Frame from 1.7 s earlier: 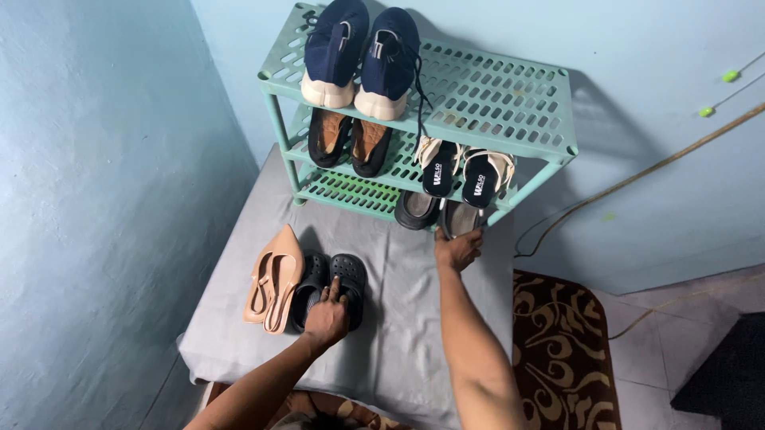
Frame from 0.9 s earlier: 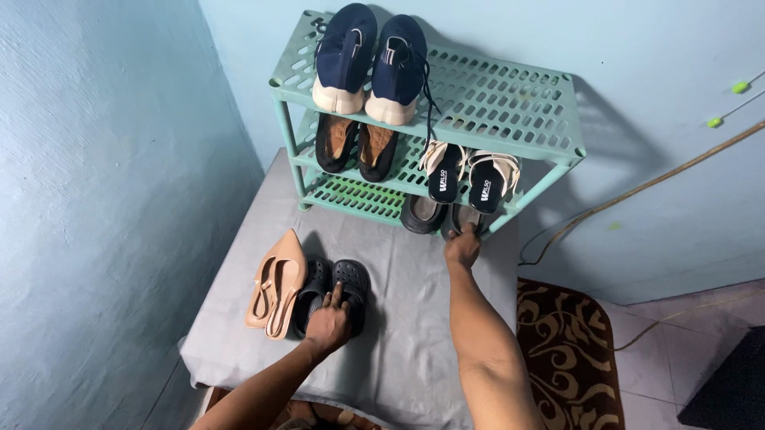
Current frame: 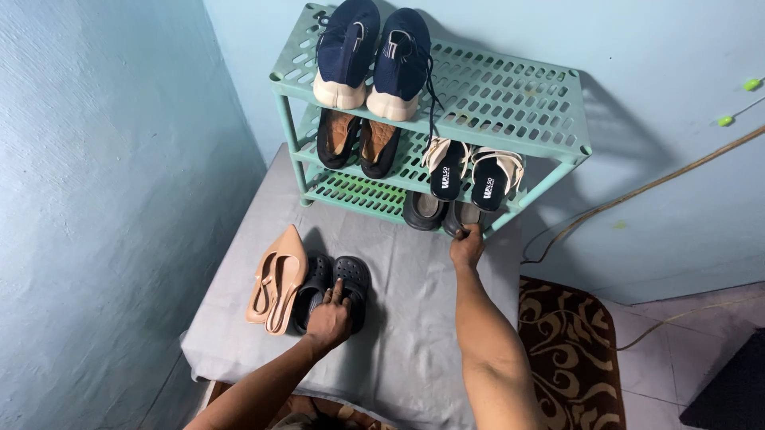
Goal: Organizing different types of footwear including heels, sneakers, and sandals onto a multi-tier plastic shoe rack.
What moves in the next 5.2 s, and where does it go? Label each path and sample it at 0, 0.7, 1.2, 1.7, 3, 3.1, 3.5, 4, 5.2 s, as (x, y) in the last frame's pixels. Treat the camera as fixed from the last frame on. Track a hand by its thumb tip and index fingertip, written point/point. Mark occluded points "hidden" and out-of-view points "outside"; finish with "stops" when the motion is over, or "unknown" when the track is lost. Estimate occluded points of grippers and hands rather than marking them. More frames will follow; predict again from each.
black perforated clog: (351, 287) (351, 287) (351, 287) (351, 287) (368, 222) (374, 211) (373, 197) stops
black perforated clog: (312, 291) (312, 291) (312, 291) (312, 291) (312, 291) (312, 291) (312, 291) (312, 291) (328, 289)
left hand: (346, 315)/(344, 297) (347, 317)/(345, 297) (341, 322)/(338, 302) (342, 328)/(335, 297) (330, 342)/(328, 322) (328, 337)/(327, 323) (325, 337)/(321, 329) (327, 334)/(321, 326) (331, 331)/(334, 322)
right hand: (458, 229)/(465, 227) (459, 229)/(466, 225) (408, 283)/(410, 279) (348, 333)/(360, 319) (371, 248)/(375, 253) (374, 231)/(377, 236) (378, 204)/(390, 206) (373, 208)/(376, 207) (367, 341)/(385, 316)

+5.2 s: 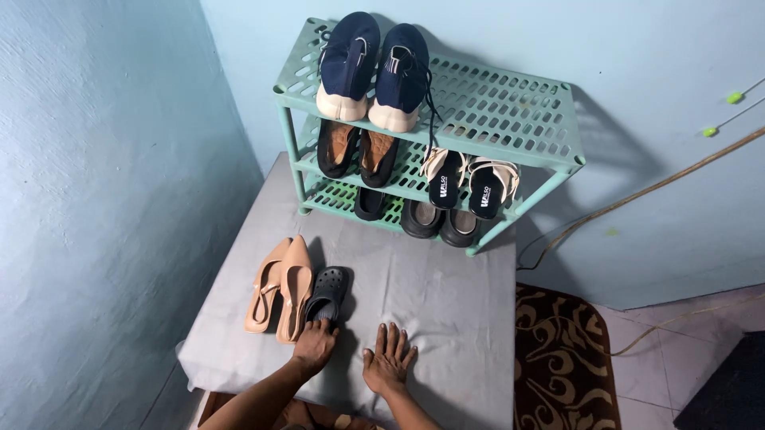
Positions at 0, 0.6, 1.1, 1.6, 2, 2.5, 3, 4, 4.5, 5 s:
black perforated clog: (326, 297) (344, 255) (333, 199) stops
beige slingback heel: (294, 287) (294, 287) (294, 287) (294, 287) (294, 287) (294, 287) (294, 287) (310, 286) (317, 289) (370, 274)
left hand: (330, 340)/(333, 331) (348, 305)/(355, 291) (339, 223)/(338, 218) (339, 218)/(337, 215) (341, 224)/(339, 217) (341, 229)/(340, 214) (339, 294)/(318, 261) (313, 318)/(283, 284) (329, 309)/(298, 288) (376, 305)/(357, 280)
right hand: (366, 350)/(384, 324) (357, 356)/(381, 325) (354, 356)/(379, 328) (355, 356)/(380, 327) (354, 358)/(378, 329) (354, 358)/(378, 325) (354, 363)/(379, 329) (355, 357)/(380, 326) (357, 362)/(381, 328) (364, 325)/(377, 292)

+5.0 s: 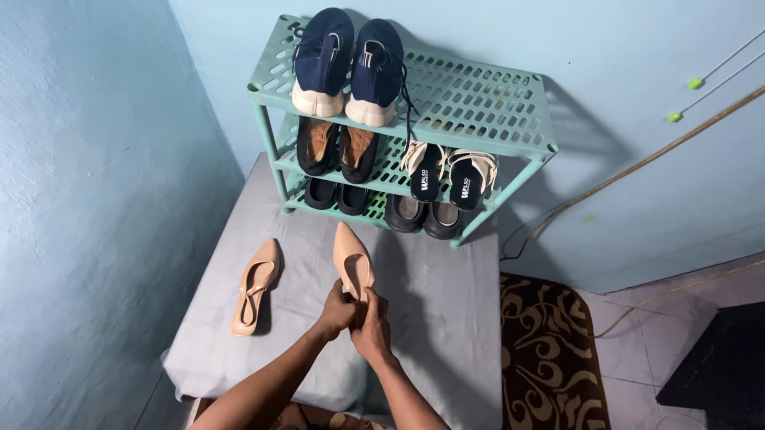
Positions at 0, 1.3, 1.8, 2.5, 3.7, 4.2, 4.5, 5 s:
beige slingback heel: (353, 264) (522, 82) (513, 92) (519, 91) stops
beige slingback heel: (255, 287) (255, 287) (255, 287) (255, 287) (260, 275) (298, 276) (358, 268) (405, 251)
left hand: (365, 301)/(346, 277) (265, 318)/(250, 292) (260, 314)/(250, 291) (261, 317)/(251, 292) (260, 317)/(251, 292) (303, 313)/(271, 286) (349, 311)/(323, 281) (319, 334)/(314, 301)
right hand: (354, 321)/(366, 288) (521, 116)/(545, 89) (514, 122)/(535, 99) (516, 125)/(537, 95) (518, 130)/(540, 108) (379, 269)/(377, 262) (342, 305)/(340, 302) (386, 287)/(390, 275)

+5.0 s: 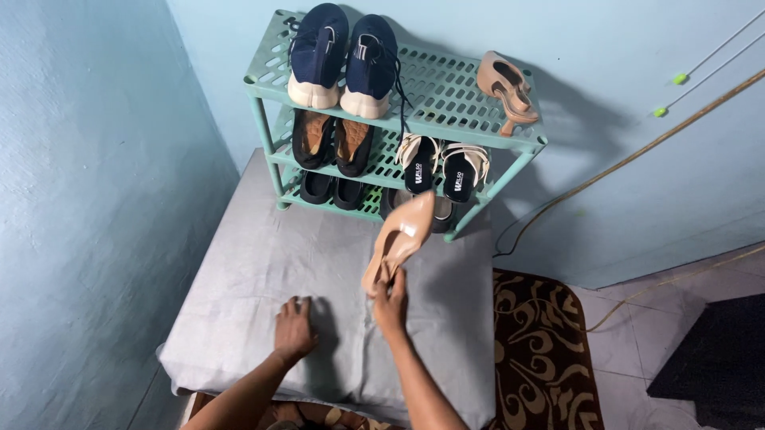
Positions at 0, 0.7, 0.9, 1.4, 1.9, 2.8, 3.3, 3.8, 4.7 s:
beige slingback heel: (399, 241) (463, 58) (449, 73) (446, 69) (438, 73) stops
left hand: (315, 326)/(310, 293) (305, 342)/(301, 303) (306, 345)/(300, 305) (306, 341)/(300, 303) (304, 345)/(300, 306) (330, 204)/(332, 203) (325, 161)/(332, 158) (328, 162)/(331, 158) (328, 159)/(329, 149)
right hand: (381, 278)/(385, 267) (471, 91)/(462, 102) (468, 81)/(455, 97) (466, 70)/(450, 92) (475, 85)/(451, 104) (457, 195)/(452, 202) (442, 178)/(428, 176) (435, 179)/(430, 173) (435, 181)/(433, 177)

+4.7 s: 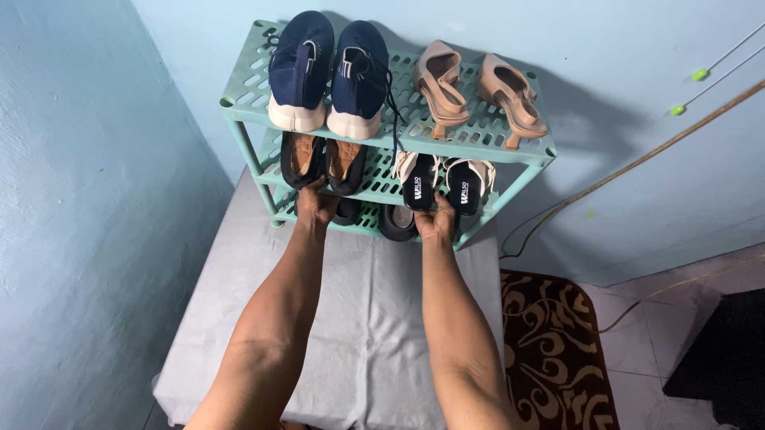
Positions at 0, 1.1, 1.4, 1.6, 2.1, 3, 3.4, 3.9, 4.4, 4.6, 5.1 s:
left hand: (323, 175)/(324, 164) (318, 177)/(319, 168) (317, 176)/(319, 167) (316, 177)/(318, 167) (317, 181)/(315, 171) (316, 183)/(318, 176) (315, 182)/(318, 174) (313, 188)/(319, 185) (316, 189)/(317, 194) (327, 229)/(323, 230) (322, 326)/(321, 288)
right hand: (437, 193)/(434, 188) (431, 195)/(431, 187) (430, 196)/(430, 190) (429, 197)/(430, 190) (429, 200)/(428, 194) (429, 199)/(424, 195) (428, 201)/(424, 196) (428, 199)/(422, 198) (437, 204)/(420, 205) (405, 242)/(404, 248) (389, 319)/(401, 293)

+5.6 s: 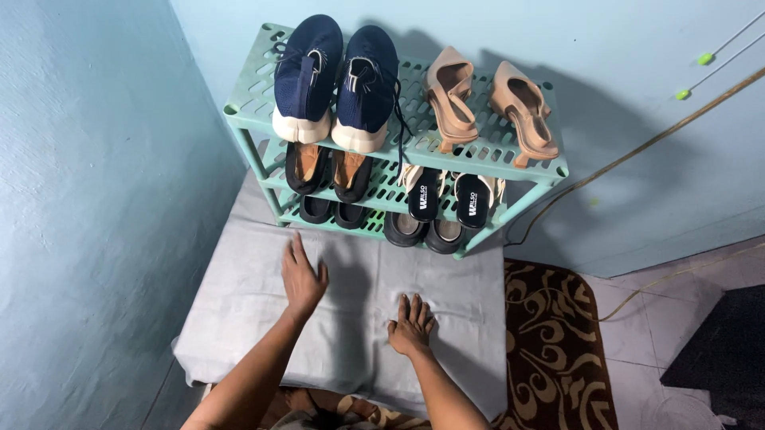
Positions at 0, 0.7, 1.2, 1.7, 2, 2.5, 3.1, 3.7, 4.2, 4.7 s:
black buckled flat shoe: (307, 167) (305, 168) (291, 238) (293, 279) stops
black buckled flat shoe: (351, 176) (351, 176) (351, 176) (351, 176) (351, 176) (351, 176) (352, 167) (347, 202) (338, 277) (329, 282)
left hand: (323, 263)/(294, 233) (316, 189)/(298, 177) (300, 296)/(276, 289) (286, 323)/(278, 316) (280, 320)/(276, 316) (326, 277)/(298, 249) (364, 193)/(347, 172) (356, 247)/(331, 227) (342, 328)/(326, 319) (325, 329)/(318, 314)

